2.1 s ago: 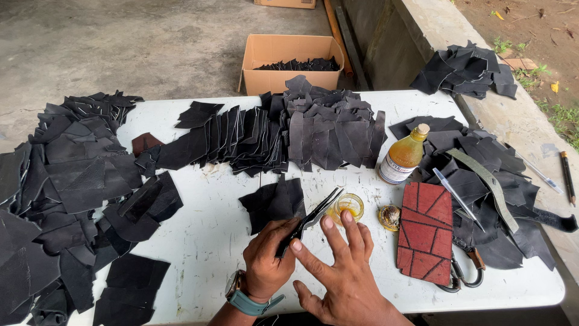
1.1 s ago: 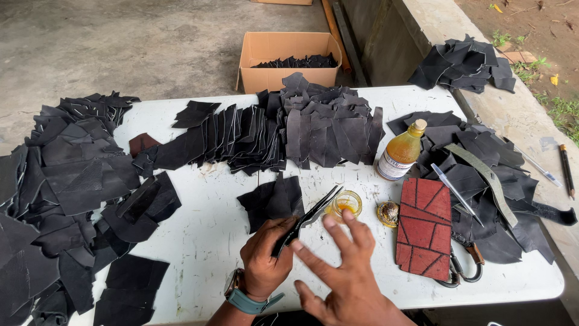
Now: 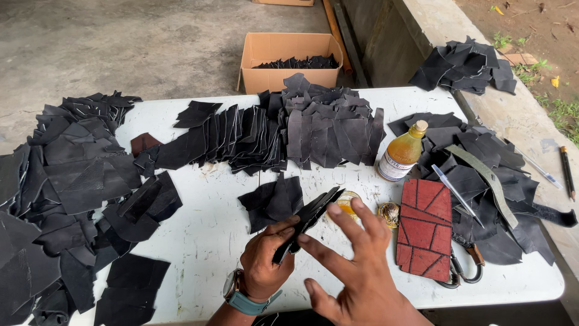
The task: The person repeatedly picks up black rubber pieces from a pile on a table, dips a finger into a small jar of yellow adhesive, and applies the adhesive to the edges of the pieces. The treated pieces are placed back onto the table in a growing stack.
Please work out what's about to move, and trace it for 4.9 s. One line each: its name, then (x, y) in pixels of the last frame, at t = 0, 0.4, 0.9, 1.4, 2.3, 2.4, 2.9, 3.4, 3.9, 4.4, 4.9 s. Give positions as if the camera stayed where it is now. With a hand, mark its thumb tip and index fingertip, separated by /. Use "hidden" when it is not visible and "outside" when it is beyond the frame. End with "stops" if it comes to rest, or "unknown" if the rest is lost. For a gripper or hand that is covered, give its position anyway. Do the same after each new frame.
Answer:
right hand: (308, 279)/(306, 235) (301, 292)/(297, 245) (289, 308)/(284, 267) (307, 280)/(304, 239) (298, 287)/(297, 249) (294, 295)/(292, 258) (354, 223)/(351, 208) (303, 302)/(292, 263) (320, 261)/(320, 218) (323, 264)/(320, 221) (330, 247)/(330, 205)

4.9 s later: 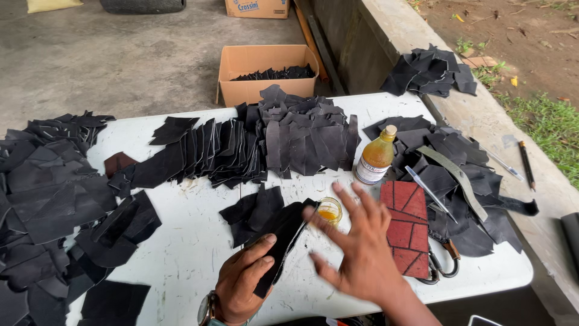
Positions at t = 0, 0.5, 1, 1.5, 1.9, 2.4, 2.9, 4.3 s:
bunch of black rubber pieces: (282, 235) (277, 233) (188, 230) (219, 220) (223, 215) stops
left hand: (270, 260)/(266, 255) (264, 251)/(254, 243) (180, 216)/(172, 190) (234, 206)/(242, 187) (244, 199)/(247, 179) (166, 165)/(160, 159) (175, 147)/(166, 147) (169, 137)/(157, 128)
right hand: (312, 255)/(310, 214) (319, 252)/(319, 205) (357, 228)/(382, 180) (351, 229)/(376, 185) (345, 230)/(367, 184) (338, 226)/(358, 181) (343, 224)/(364, 182) (353, 196)/(363, 169)

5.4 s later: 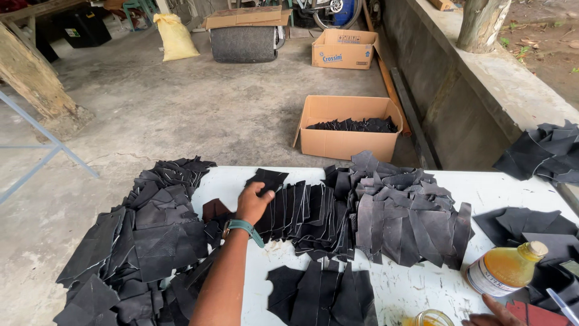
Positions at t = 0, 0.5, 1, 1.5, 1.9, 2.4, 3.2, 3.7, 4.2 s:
bunch of black rubber pieces: (241, 224) (241, 224) (241, 224) (237, 225) (236, 219) outside outside outside outside
single black rubber piece: (268, 179) (264, 180) (237, 175) (206, 218) stops
left hand: (270, 190)/(264, 185) (272, 193)/(263, 185) (226, 183)/(223, 181) (269, 221)/(257, 206) (207, 212)/(214, 200) outside outside outside outside
right hand: (485, 288)/(462, 271) (483, 294)/(473, 277) (485, 314)/(504, 287) outside/(497, 299) outside/(522, 322) outside/(434, 296) outside/(456, 325) outside outside

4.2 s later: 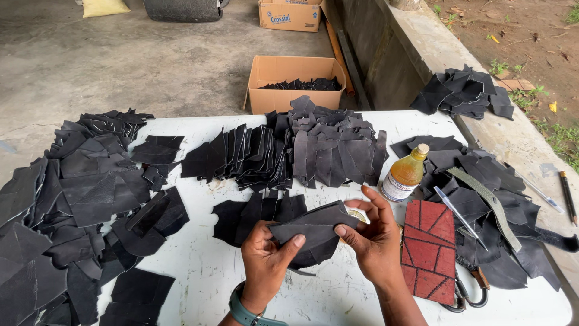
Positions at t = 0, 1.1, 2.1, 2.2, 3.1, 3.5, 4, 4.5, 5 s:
left hand: (299, 237)/(291, 232) (299, 251)/(302, 230) (309, 254)/(309, 232) (307, 255)/(308, 234) (306, 248)/(306, 232) (304, 247)/(306, 231) (297, 245)/(297, 230) (304, 249)/(304, 230) (299, 245)/(303, 224)
right hand: (340, 231)/(363, 194) (367, 253)/(355, 218) (360, 269)/(349, 220) (356, 258)/(351, 209) (337, 277)/(325, 242) (343, 260)/(341, 230) (357, 244)/(358, 223) (358, 237)/(357, 224) (334, 279)/(321, 232)

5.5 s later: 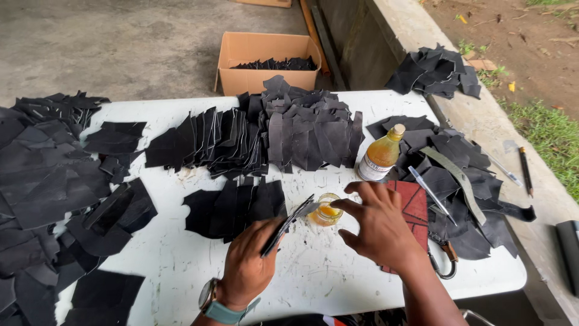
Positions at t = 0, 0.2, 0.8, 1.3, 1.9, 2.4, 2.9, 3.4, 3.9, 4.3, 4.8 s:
bunch of black rubber pieces: (286, 225) (292, 222) (307, 225) (317, 223) (316, 223) (319, 228) (320, 230) (328, 232) (350, 235) (348, 240) (325, 236)
left hand: (281, 236)/(280, 219) (281, 239)/(278, 222) (286, 236)/(287, 214) (280, 232)/(282, 210) (287, 236)/(292, 211) (276, 241)/(292, 212) (275, 236)/(292, 210) (275, 245)/(287, 218) (282, 240)/(286, 222) (284, 238)/(288, 222) (280, 241)/(291, 217)
right hand: (342, 235)/(331, 201) (340, 231)/(328, 209) (355, 255)/(340, 225) (352, 244)/(338, 215) (321, 285)/(305, 237) (326, 283)/(314, 261) (314, 282)/(298, 266) (345, 232)/(342, 197) (340, 241)/(336, 205) (332, 250)/(331, 216) (311, 270)/(304, 239)

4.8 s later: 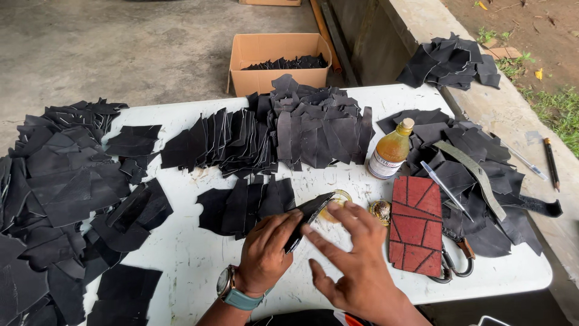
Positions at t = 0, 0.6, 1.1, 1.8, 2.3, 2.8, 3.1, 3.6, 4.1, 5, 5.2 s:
bunch of black rubber pieces: (306, 218) (310, 219) (207, 205) (182, 215) stops
bunch of black rubber pieces: (183, 149) (183, 149) (183, 149) (183, 149) (183, 149) (180, 142) (158, 129) (262, 223) (290, 231) (285, 236) (287, 235)
left hand: (286, 236)/(296, 212) (292, 230)/(290, 216) (221, 206)/(223, 196) (214, 202)/(219, 182) (201, 152)/(194, 143) (209, 151)/(206, 138) (153, 126)/(148, 120) (238, 201)/(238, 190) (268, 225)/(264, 189) (276, 230)/(279, 216) (284, 245)/(285, 223)
right hand: (315, 264)/(307, 233) (332, 256)/(337, 214) (359, 237)/(373, 198) (361, 231)/(382, 191) (360, 230)/(381, 189) (359, 230)/(378, 190) (364, 229)/(382, 189) (293, 215)/(324, 161) (320, 213)/(349, 167) (323, 217)/(344, 177) (322, 217)/(339, 180)

